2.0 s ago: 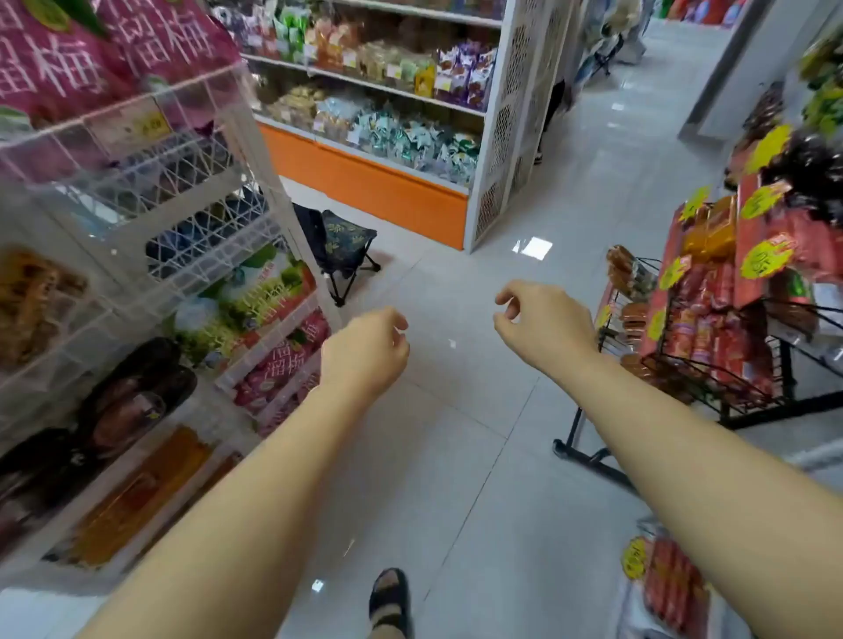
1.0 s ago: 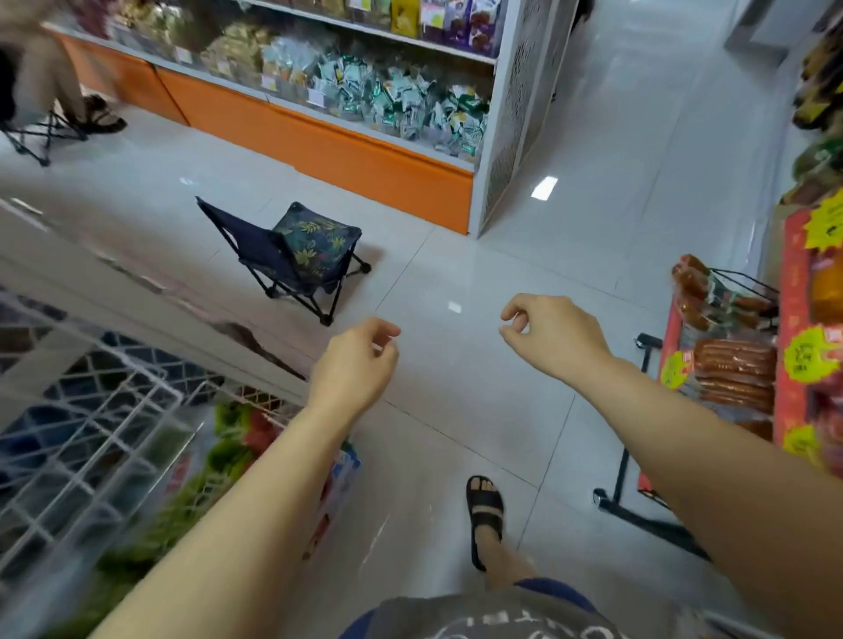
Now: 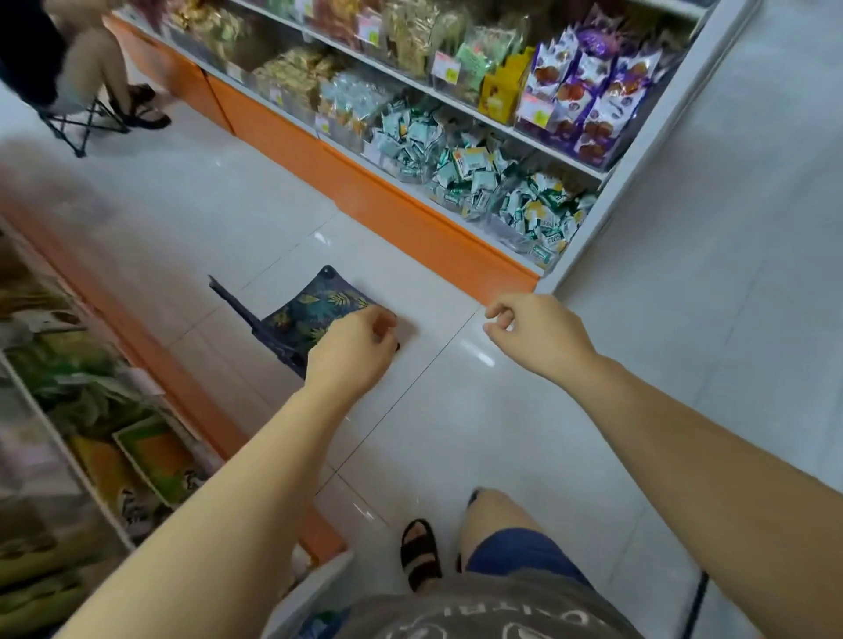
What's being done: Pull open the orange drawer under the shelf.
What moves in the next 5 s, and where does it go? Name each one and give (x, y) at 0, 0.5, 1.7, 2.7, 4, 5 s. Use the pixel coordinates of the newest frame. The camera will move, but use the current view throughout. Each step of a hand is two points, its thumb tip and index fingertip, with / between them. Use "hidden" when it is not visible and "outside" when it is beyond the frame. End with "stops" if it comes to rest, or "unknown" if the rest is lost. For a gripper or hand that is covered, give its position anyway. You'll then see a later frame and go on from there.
orange drawer: (362, 198) (362, 198) (362, 198) (362, 198) (362, 198) (425, 232)
left hand: (386, 328)/(397, 318) (366, 202)/(373, 194) (395, 58)/(401, 61) (363, 85)/(370, 93) (391, 176)/(397, 176) (382, 208)/(395, 194)
right hand: (488, 317)/(485, 311) (465, 181)/(461, 181) (430, 80)/(428, 83) (387, 108)/(392, 114) (414, 195)/(418, 186) (433, 213)/(433, 214)

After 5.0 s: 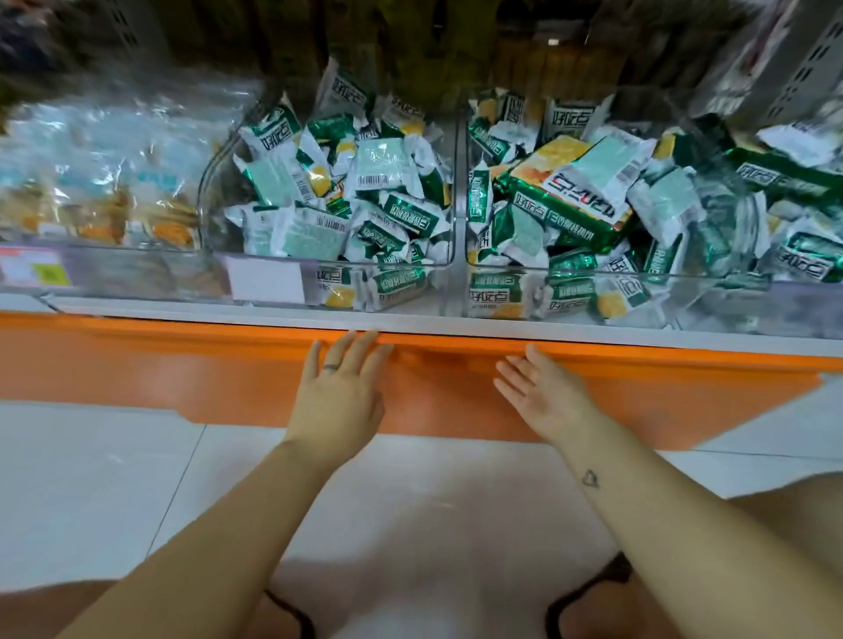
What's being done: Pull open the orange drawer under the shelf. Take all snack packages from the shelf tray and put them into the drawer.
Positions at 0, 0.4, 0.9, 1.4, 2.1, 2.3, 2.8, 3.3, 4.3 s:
orange drawer: (448, 382) (449, 389) (446, 413) (431, 418) stops
bunch of small green-white snack packets: (300, 233) (300, 233) (300, 233) (300, 233) (300, 233) (303, 222) (298, 224) (308, 228) (254, 197)
bunch of small green-white snack packets: (382, 171) (382, 171) (382, 171) (382, 171) (382, 171) (382, 171) (369, 222) (379, 241) (370, 214)
left hand: (365, 405)/(379, 352) (371, 410)/(374, 380) (397, 460)/(385, 419) (382, 442)/(381, 407) (285, 250)/(284, 222) (304, 232)/(288, 178) (309, 231)/(300, 186) (320, 228)/(312, 184) (266, 219)/(237, 177)
right hand: (518, 351)/(514, 351) (519, 395)/(521, 366) (522, 469)/(522, 446) (490, 457)/(488, 431) (330, 232)/(334, 145) (343, 245)/(336, 135) (352, 257)/(331, 179) (347, 249)/(347, 196) (345, 244)/(344, 183)

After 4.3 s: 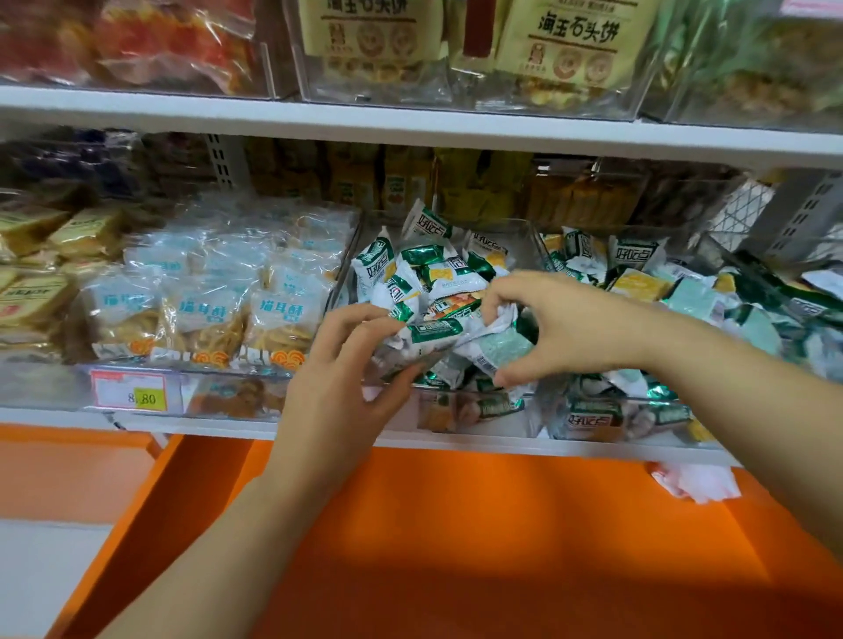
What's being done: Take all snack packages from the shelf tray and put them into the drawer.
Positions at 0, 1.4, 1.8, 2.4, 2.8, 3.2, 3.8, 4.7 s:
bunch of small green-white snack packets: (415, 343) (302, 533) (297, 551) (271, 575) stops
bunch of small green-white snack packets: (498, 349) (346, 543) (345, 571) (325, 608) stops
bunch of small green-white snack packets: hidden hidden hidden (394, 312) (394, 312) (388, 339) (391, 346) (392, 579)
left hand: (417, 360)/(396, 322) (305, 533)/(300, 510) (312, 525)/(321, 505) (350, 405)/(355, 372) (334, 397)/(345, 366) (334, 399)/(347, 367) (339, 385)/(349, 341) (332, 563)/(346, 506)
right hand: (488, 383)/(483, 324) (337, 560)/(343, 518) (351, 560)/(347, 537) (435, 407)/(426, 380) (370, 337)/(365, 273) (365, 379)/(354, 320) (379, 374)/(381, 327) (383, 620)/(370, 547)

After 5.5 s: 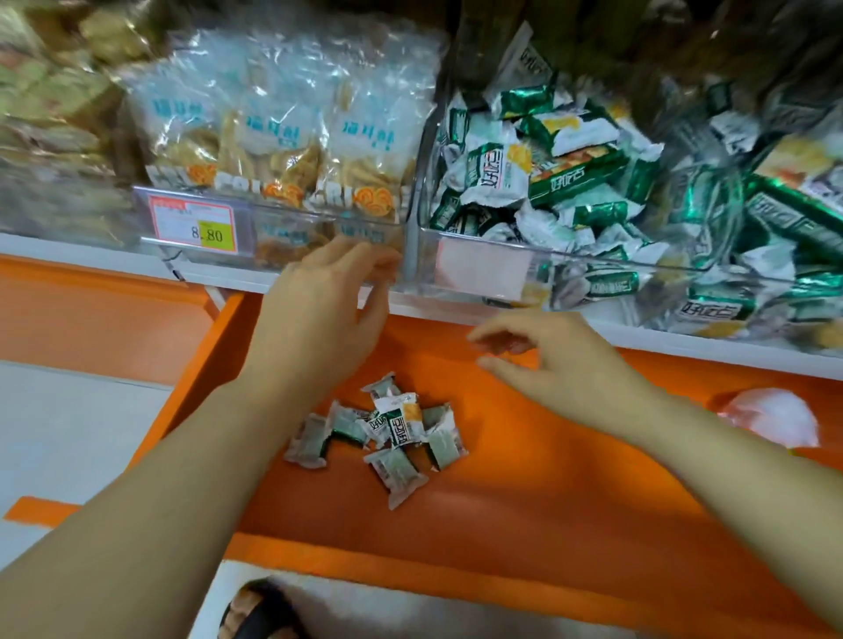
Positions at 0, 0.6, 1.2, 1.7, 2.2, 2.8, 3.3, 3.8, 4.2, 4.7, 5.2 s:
bunch of small green-white snack packets: (490, 171) (468, 184) (459, 199) (458, 424) (391, 443) (370, 441) stops
bunch of small green-white snack packets: hidden hidden hidden hidden hidden (584, 85) (578, 109) (570, 117) (559, 119) (559, 130) (557, 144)
bunch of small green-white snack packets: hidden hidden hidden hidden hidden hidden (656, 123) (609, 105) (607, 122) (622, 148) (636, 152)
left hand: (381, 280)/(391, 255) (386, 256)/(392, 202) (388, 252)/(395, 199) (380, 313)/(394, 266) (371, 311)/(389, 273) (522, 218)/(537, 192) (581, 142)/(568, 75) (573, 156)/(557, 88) (561, 158)/(565, 81) (571, 170)/(580, 109) (545, 182)/(572, 110)
right hand: (474, 362)/(458, 340) (478, 193)/(467, 108) (458, 233)/(442, 183) (447, 453)/(440, 388) (402, 432)/(394, 386) (654, 232)/(639, 207) (711, 141)/(701, 110) (602, 140)/(598, 55) (597, 163)/(586, 84) (612, 208)/(586, 105) (650, 224)/(608, 117)

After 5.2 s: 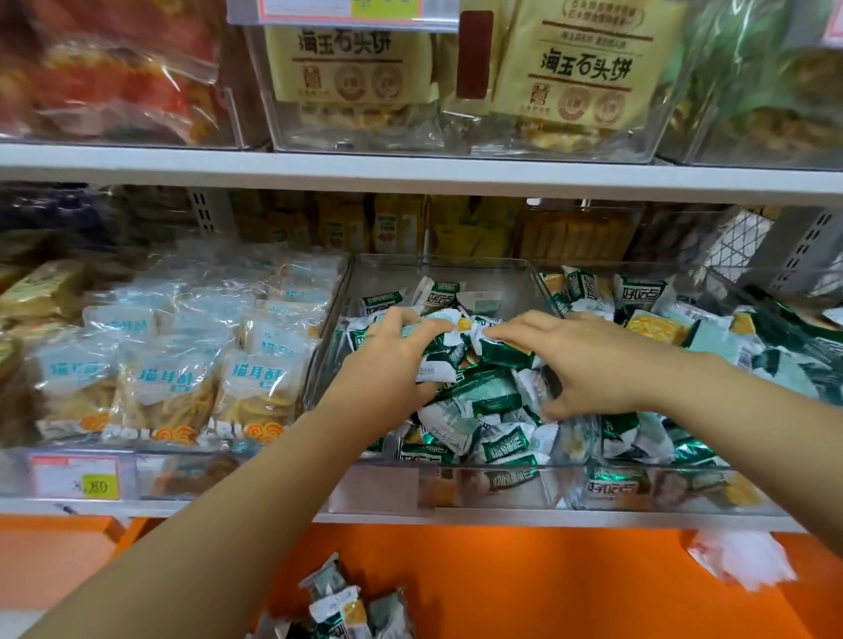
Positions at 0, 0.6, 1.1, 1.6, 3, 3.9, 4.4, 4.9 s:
bunch of small green-white snack packets: (439, 350) (433, 335) (436, 404) (315, 621) outside stops
bunch of small green-white snack packets: (507, 350) (508, 346) (556, 406) outside outside stops
large green biscuit pack: (472, 383) (472, 383) (472, 383) (472, 383) (435, 360) (613, 535) outside outside
left hand: (437, 379)/(449, 317) (443, 354)/(435, 290) (459, 470)/(433, 374) outside/(307, 578) (325, 460)/(333, 432) (403, 516)/(416, 465) (462, 542)/(482, 467) (453, 547)/(477, 472)
right hand: (533, 415)/(476, 326) (515, 376)/(483, 314) (568, 431)/(554, 370) outside/(379, 616) (436, 352)/(463, 320) (685, 523)/(677, 472) (716, 634)/(728, 629) outside/(688, 615)

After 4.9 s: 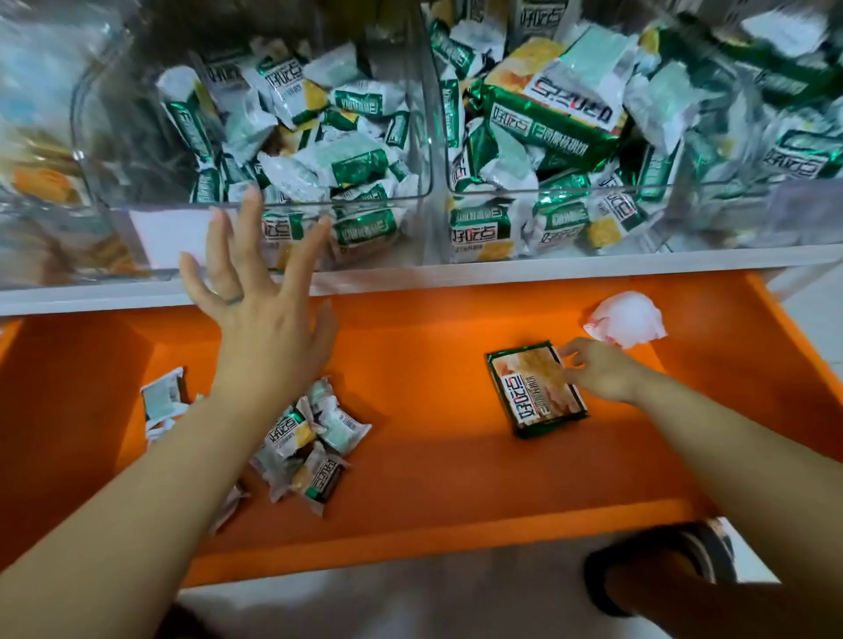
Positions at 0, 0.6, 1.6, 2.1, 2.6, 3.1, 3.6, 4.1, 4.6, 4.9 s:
large green biscuit pack: (536, 387) (513, 391) stops
bunch of small green-white snack packets: hidden (326, 196) (326, 196) (328, 204) (306, 201) (308, 208) (278, 108) (273, 387) (237, 417) (166, 433)
left hand: (315, 304)/(322, 223) (173, 265)/(184, 205) (187, 250)/(199, 205) (159, 243)/(180, 201) (150, 240)/(171, 195) (148, 235)/(169, 190) (141, 236)/(161, 196) (128, 295)/(134, 217) (110, 293)/(134, 233) (97, 288)/(125, 225)
right hand: (546, 370)/(556, 357) (273, 166)/(266, 106) (344, 207)/(219, 160) (344, 232)/(288, 188) (318, 237)/(231, 150) (316, 249)/(276, 209) (298, 147)/(263, 85) (288, 417)/(248, 373) (238, 423)/(225, 388) (229, 391)/(206, 385)

